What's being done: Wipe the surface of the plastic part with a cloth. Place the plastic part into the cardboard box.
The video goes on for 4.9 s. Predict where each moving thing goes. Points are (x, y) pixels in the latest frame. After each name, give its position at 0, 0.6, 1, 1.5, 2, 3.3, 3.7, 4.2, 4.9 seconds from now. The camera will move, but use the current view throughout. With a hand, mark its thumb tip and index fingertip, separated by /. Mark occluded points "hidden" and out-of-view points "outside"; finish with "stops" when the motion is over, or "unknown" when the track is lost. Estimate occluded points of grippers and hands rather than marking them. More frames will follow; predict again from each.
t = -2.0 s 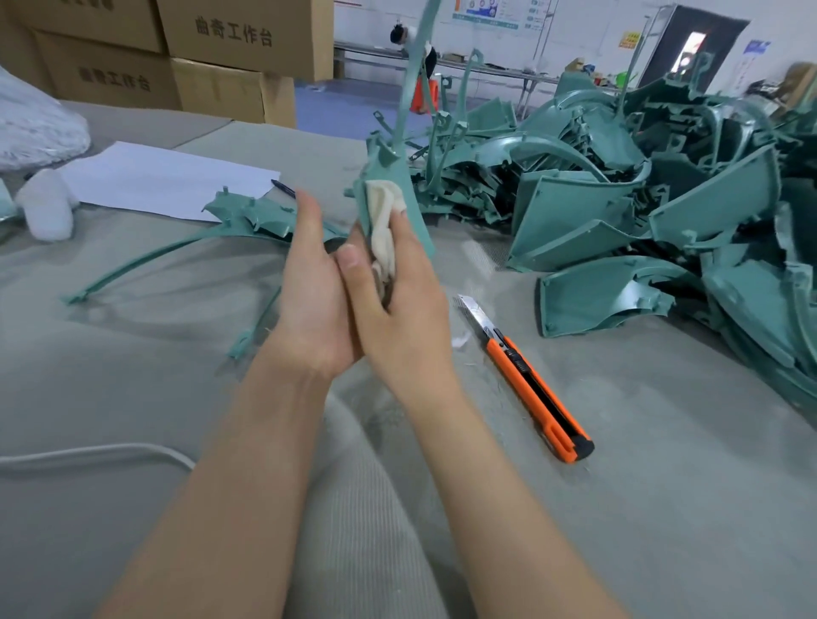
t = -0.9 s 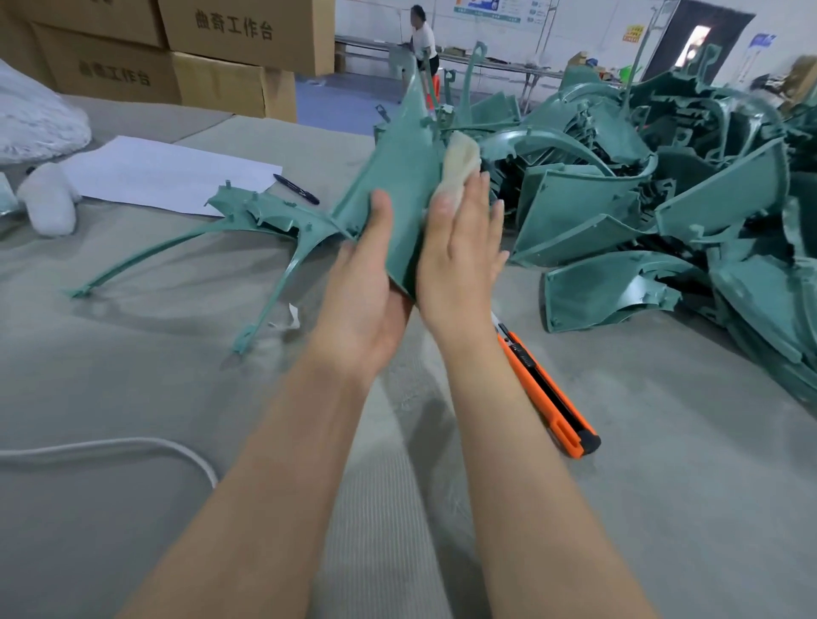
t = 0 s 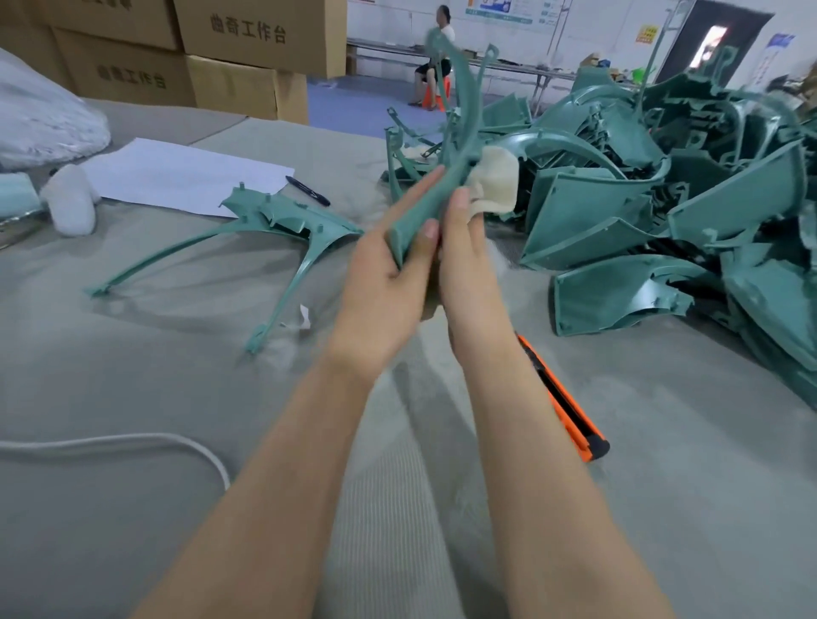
green plastic part with long stem: (440, 191) (430, 257) (436, 184) (428, 215) outside hidden hidden hidden hidden
off-white cloth: (493, 185) (495, 289) (420, 219) (497, 183) (489, 320) stops
left hand: (430, 229)/(439, 179) (416, 247)/(366, 229) (410, 233)/(434, 216) (401, 191)/(423, 216) outside unknown
right hand: (440, 190)/(443, 177) (498, 234)/(475, 266) (411, 250)/(410, 223) (490, 205)/(473, 206) (152, 114)/(149, 119) outside unknown

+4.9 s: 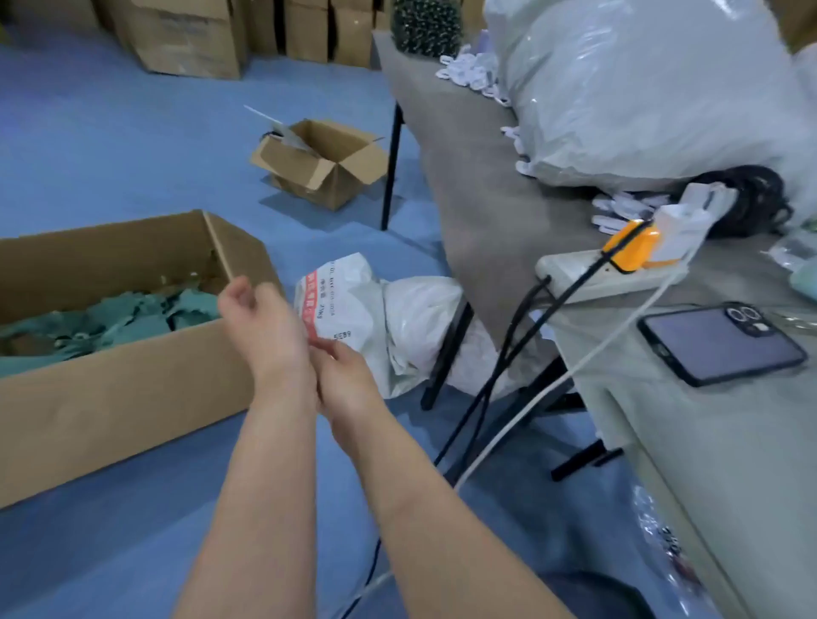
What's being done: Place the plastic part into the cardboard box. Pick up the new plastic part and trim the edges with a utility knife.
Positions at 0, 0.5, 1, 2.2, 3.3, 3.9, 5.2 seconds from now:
right hand: (309, 362)/(295, 362) outside unknown

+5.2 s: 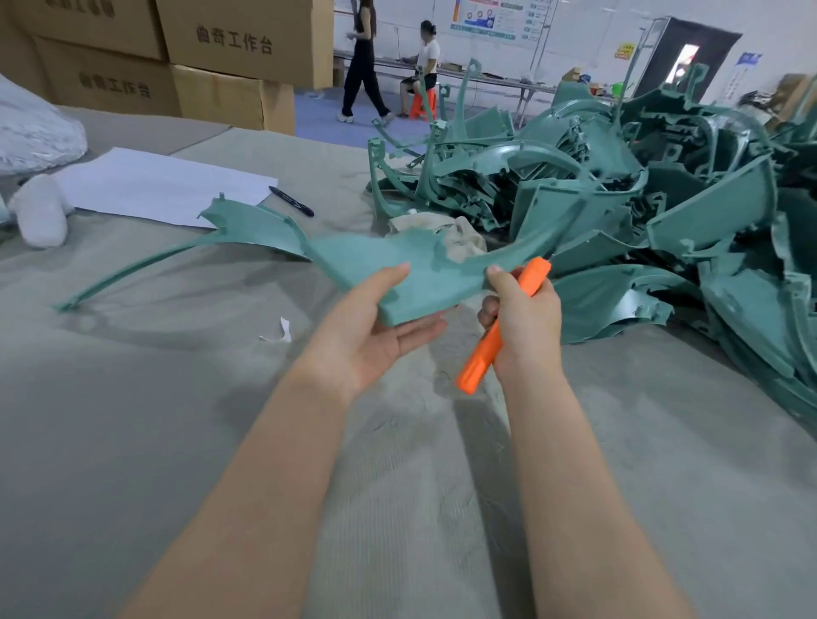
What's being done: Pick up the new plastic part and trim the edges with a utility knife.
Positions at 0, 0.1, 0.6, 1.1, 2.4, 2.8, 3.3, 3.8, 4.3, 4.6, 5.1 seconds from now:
green plastic part with long stem: (396, 271) (373, 264) (358, 270) (353, 276) (357, 266) (358, 251) (356, 245) (347, 237) (294, 227) (298, 218) (319, 233)
orange utility knife: (508, 319) (521, 312) (552, 262) (537, 274) (491, 280) (447, 285) (450, 282) (433, 284) (421, 288) (502, 308) (420, 289)
left hand: (422, 270)/(423, 272) (384, 280)/(388, 268) (334, 274)/(357, 263) (332, 280)/(355, 273) (331, 268)/(355, 260) (347, 255)/(365, 244) (356, 251)/(374, 241) (359, 242)/(378, 233) (313, 233)/(325, 225) (325, 223)/(332, 215) (352, 227)/(375, 221)
right hand: (494, 266)/(505, 275) (514, 246)/(509, 269) (540, 242)/(544, 245) (527, 243)/(524, 246) (471, 257)/(470, 273) (424, 269)/(426, 280) (427, 264)/(426, 281) (411, 265)/(413, 282) (392, 266)/(395, 294) (479, 276)/(488, 288) (400, 264)/(400, 294)

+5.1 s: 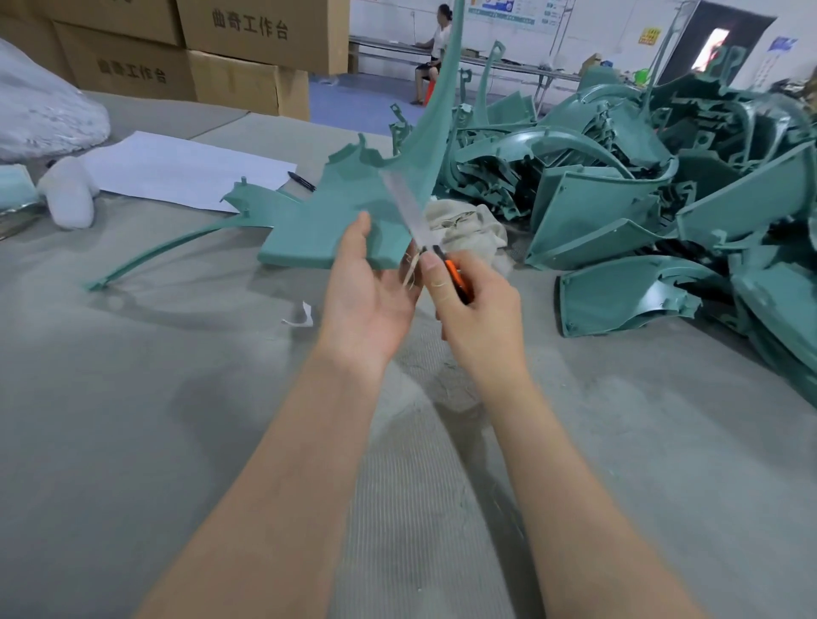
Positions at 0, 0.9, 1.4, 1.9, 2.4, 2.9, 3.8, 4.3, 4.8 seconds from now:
green plastic part with long stem: (345, 217) (465, 242) (451, 275) (391, 226) (392, 234) (390, 231) (365, 204) (397, 238) (432, 263)
orange utility knife: (449, 274) (544, 301) (551, 305) (532, 261) (473, 270) (500, 264) (423, 294) (542, 300) (543, 306)
left hand: (379, 211)/(401, 206) (418, 207)/(469, 212) (436, 265)/(444, 260) (377, 228)/(380, 222) (384, 237)/(388, 232) (382, 234)/(388, 229) (350, 226)/(359, 224) (374, 238)/(379, 233) (391, 251)/(412, 245)
right hand: (427, 250)/(426, 279) (513, 247)/(514, 252) (518, 250)/(509, 259) (514, 229)/(520, 279) (445, 249)/(455, 279) (479, 240)/(485, 267) (387, 281)/(404, 291) (526, 213)/(510, 262) (506, 252)/(504, 273)

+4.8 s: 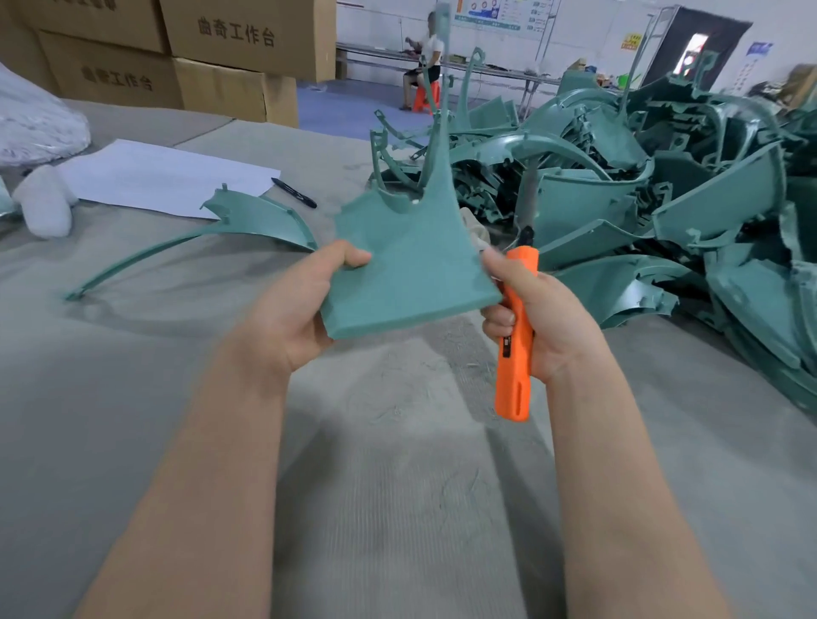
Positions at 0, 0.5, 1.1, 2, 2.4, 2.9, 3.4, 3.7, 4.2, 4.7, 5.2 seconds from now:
green plastic part with long stem: (408, 265) (385, 217) (354, 219) (343, 214) (335, 213) (369, 195) (405, 231) (400, 242) (390, 248) (399, 247) (404, 239)
orange utility knife: (518, 306) (501, 297) (444, 275) (464, 271) (477, 275) (513, 316) (495, 291) (495, 308) (474, 315) (419, 358) (473, 309)
left hand: (367, 254)/(388, 248) (395, 230)/(392, 216) (366, 222)/(371, 217) (358, 218)/(360, 213) (378, 229)/(371, 223) (362, 243)/(362, 241) (361, 259)/(374, 262) (365, 266)/(380, 249) (359, 267)/(380, 247) (361, 280)/(380, 257) (353, 266)/(335, 190)
right hand: (481, 254)/(480, 274) (467, 224)/(462, 259) (415, 248)/(456, 303) (450, 232)/(451, 285) (454, 228)/(456, 279) (546, 241)/(503, 284) (494, 220)/(472, 218) (489, 230)/(463, 273) (458, 238)/(444, 294) (375, 294)/(381, 351) (434, 259)/(457, 276)

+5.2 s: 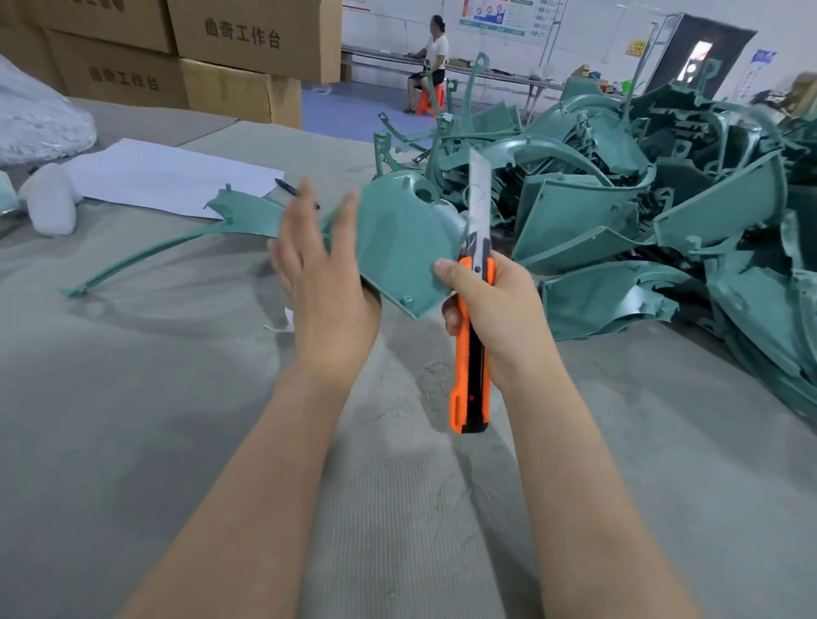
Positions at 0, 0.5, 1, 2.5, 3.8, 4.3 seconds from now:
green plastic part with long stem: (406, 243) (362, 216) (328, 214) (306, 213) (283, 210) (292, 199)
orange utility knife: (474, 313) (482, 302) (441, 294) (397, 325) (553, 423) (553, 423)
left hand: (355, 268)/(338, 193) (376, 224)/(379, 219) (350, 215)/(352, 215) (321, 210)/(328, 214) (312, 220)/(307, 220) (325, 216)/(326, 208)
right hand: (436, 262)/(459, 280) (467, 228)/(453, 270) (427, 249)/(446, 304) (362, 302)/(409, 345) (413, 238)/(421, 235) (392, 271)/(381, 289)

